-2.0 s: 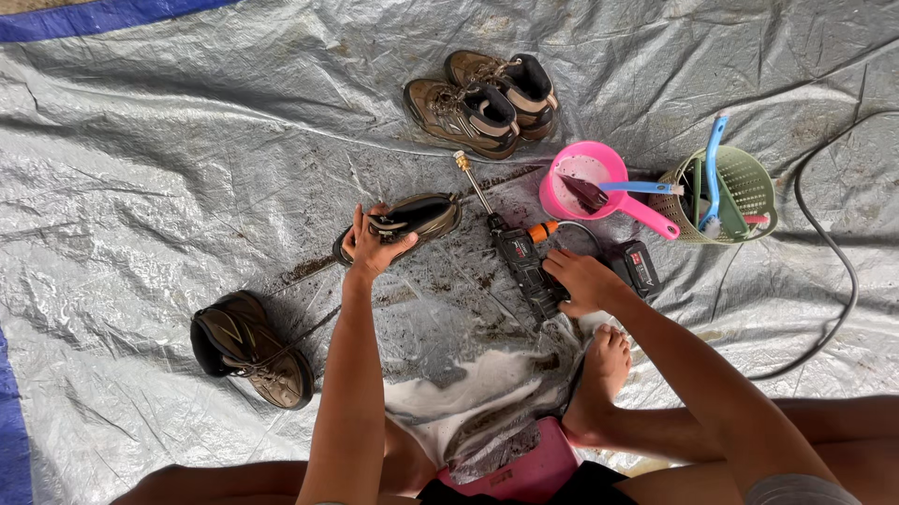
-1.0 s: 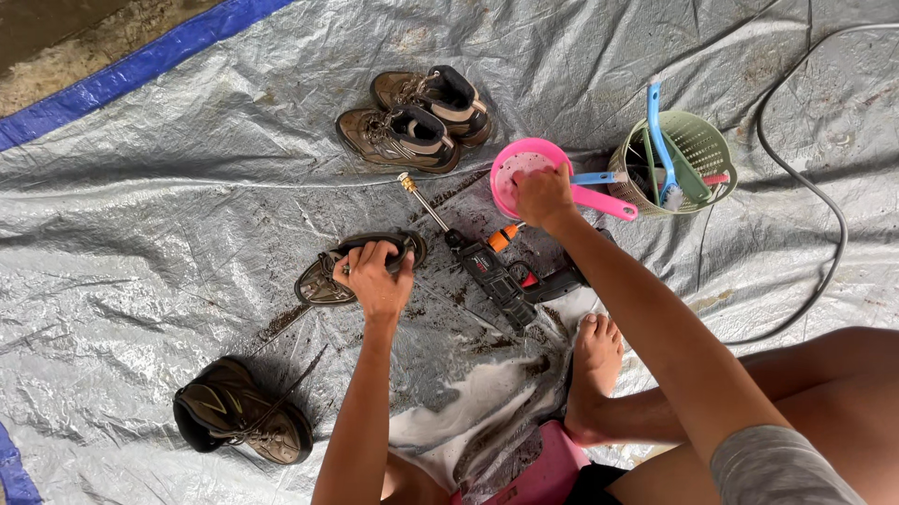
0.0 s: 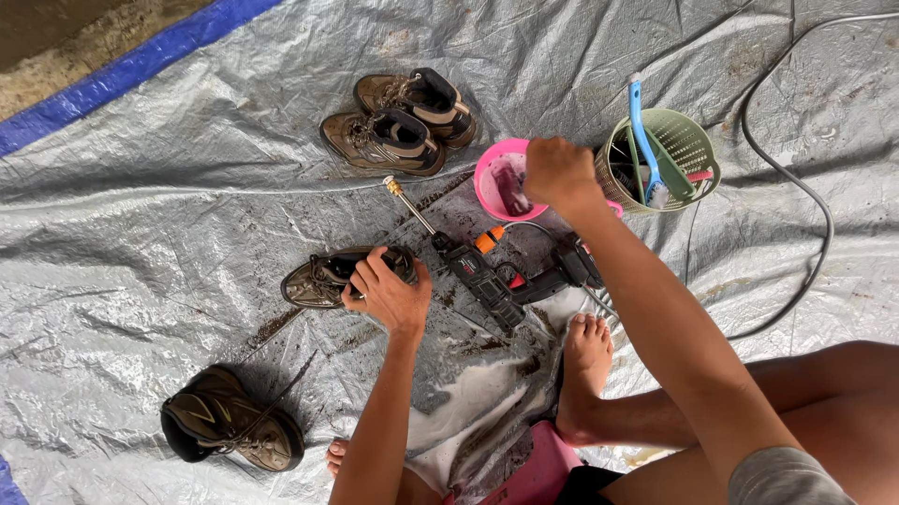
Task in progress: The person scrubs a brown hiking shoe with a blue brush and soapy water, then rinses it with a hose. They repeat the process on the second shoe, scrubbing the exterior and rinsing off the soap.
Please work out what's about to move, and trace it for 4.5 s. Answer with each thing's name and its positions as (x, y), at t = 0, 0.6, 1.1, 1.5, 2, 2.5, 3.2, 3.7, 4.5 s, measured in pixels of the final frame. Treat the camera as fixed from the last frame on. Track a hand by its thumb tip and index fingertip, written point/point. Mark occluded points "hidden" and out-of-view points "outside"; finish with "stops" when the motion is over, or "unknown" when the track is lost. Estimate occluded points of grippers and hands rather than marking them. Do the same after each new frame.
brown hiking shoe: (348, 278) (344, 285) (343, 288) (332, 294) (353, 290) (363, 287) (378, 278) stops
blue long-handled brush: (539, 174) (543, 162) (370, 271) (359, 290) (375, 279) (384, 278) (398, 269) (393, 271) (390, 271)
left hand: (412, 263)/(383, 252) (397, 264)/(392, 254) (343, 290)/(302, 288) (335, 293)/(324, 284) (352, 290)/(346, 271) (380, 309)/(343, 261) (394, 296)/(362, 266) stops
right hand: (546, 182)/(542, 176) (562, 167)/(566, 157) (401, 272)/(395, 264) (374, 284)/(386, 293) (385, 275)/(394, 266) (383, 280)/(387, 272) (409, 266)/(411, 263) (399, 269)/(405, 265) (395, 270)/(400, 265)

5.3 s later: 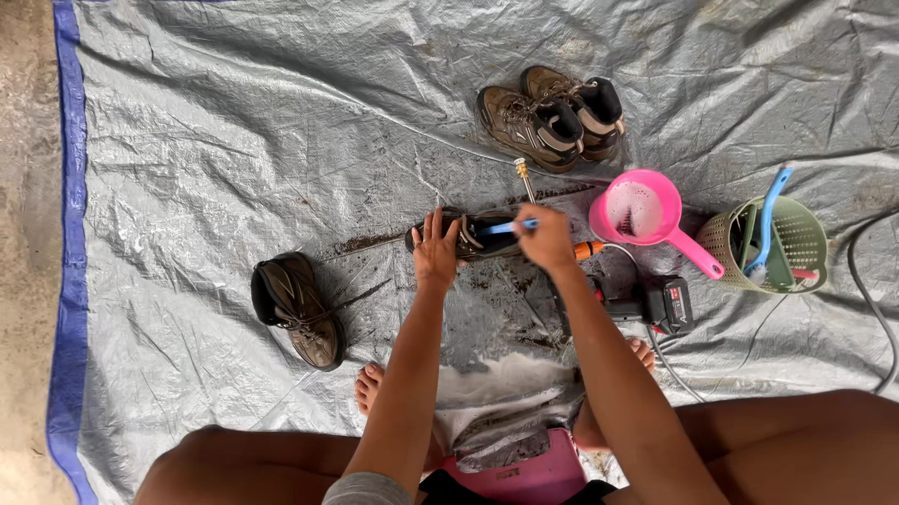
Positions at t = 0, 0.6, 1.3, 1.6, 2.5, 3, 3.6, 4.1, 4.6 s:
right hand: (508, 227)/(515, 224) (487, 226)/(500, 230) (528, 215)/(541, 214) (520, 219)/(535, 221) (517, 221)/(534, 222) (502, 227)/(518, 228) (489, 228)/(497, 227) (506, 220)/(512, 222) (533, 216)/(538, 215)

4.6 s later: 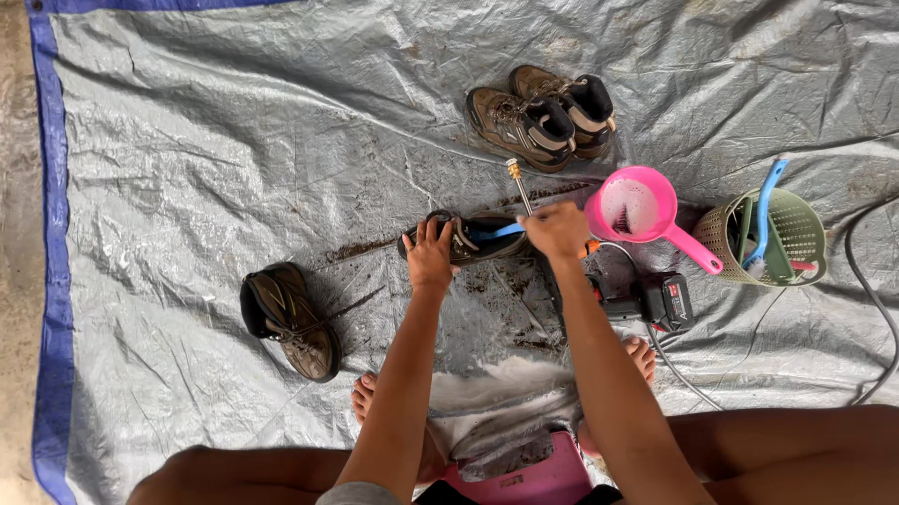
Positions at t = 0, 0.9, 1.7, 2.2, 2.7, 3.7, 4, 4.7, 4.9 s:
blue long-handled brush: (506, 230) (502, 224) (504, 224) (486, 235) (490, 231) (504, 227) (504, 228) (483, 233) (512, 224)
right hand: (525, 220)/(530, 218) (505, 226)/(508, 219) (516, 222)/(522, 218) (482, 233)/(495, 235) (487, 228)/(500, 234) (509, 217)/(524, 218) (511, 218)/(530, 218) (480, 230)/(495, 228) (524, 213)/(540, 211)

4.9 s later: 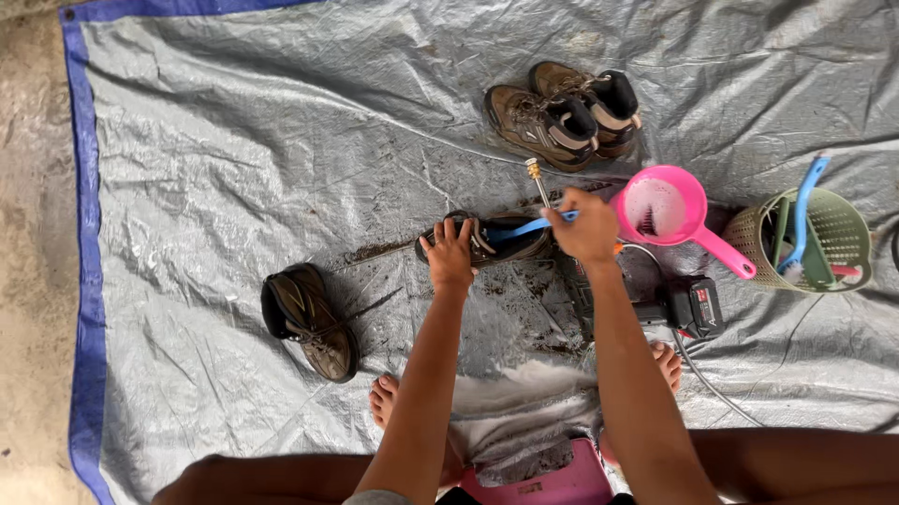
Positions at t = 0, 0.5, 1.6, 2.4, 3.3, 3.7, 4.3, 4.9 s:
blue long-handled brush: (532, 226) (520, 229) (526, 229) (509, 236) stops
right hand: (545, 214)/(562, 212) (518, 220)/(537, 223) (535, 216)/(557, 219) (503, 229)/(519, 231) (515, 225)/(529, 229) (505, 228)/(520, 231) (513, 222)/(531, 227) (508, 226)/(527, 233)

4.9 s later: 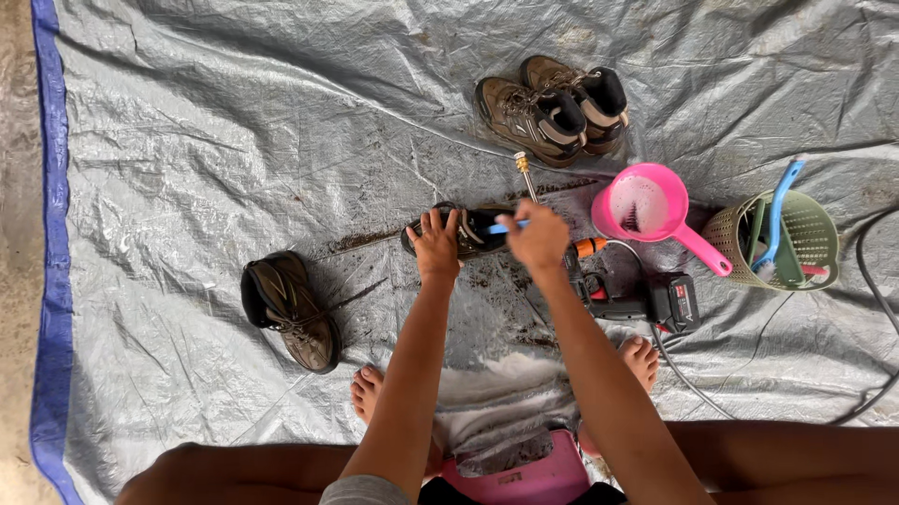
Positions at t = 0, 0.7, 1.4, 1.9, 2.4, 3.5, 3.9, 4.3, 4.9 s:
blue long-handled brush: (501, 227) (486, 232) (514, 225) (499, 228) (488, 230) (682, 199) (657, 189) (510, 225) (512, 228)
right hand: (496, 218)/(515, 225) (479, 222)/(497, 229) (519, 207)/(543, 214) (492, 218)/(504, 224) (483, 224)/(496, 227) (705, 180)/(721, 199) (683, 166)/(709, 187) (532, 206)/(546, 208) (521, 218)/(533, 218)

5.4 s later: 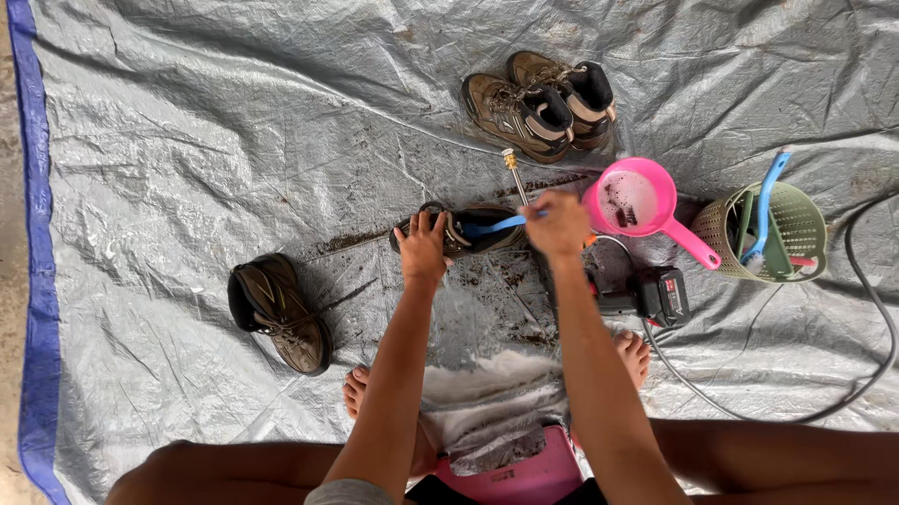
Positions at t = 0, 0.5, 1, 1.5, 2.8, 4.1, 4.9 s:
blue long-handled brush: (506, 223) (484, 231) (477, 232) (496, 224) (505, 223) (467, 205) (464, 209)
right hand: (527, 207)/(537, 210) (479, 229)/(488, 231) (468, 227)/(481, 232) (501, 212)/(519, 217) (538, 215)/(536, 209) (475, 233)/(475, 209) (460, 227)/(473, 231)

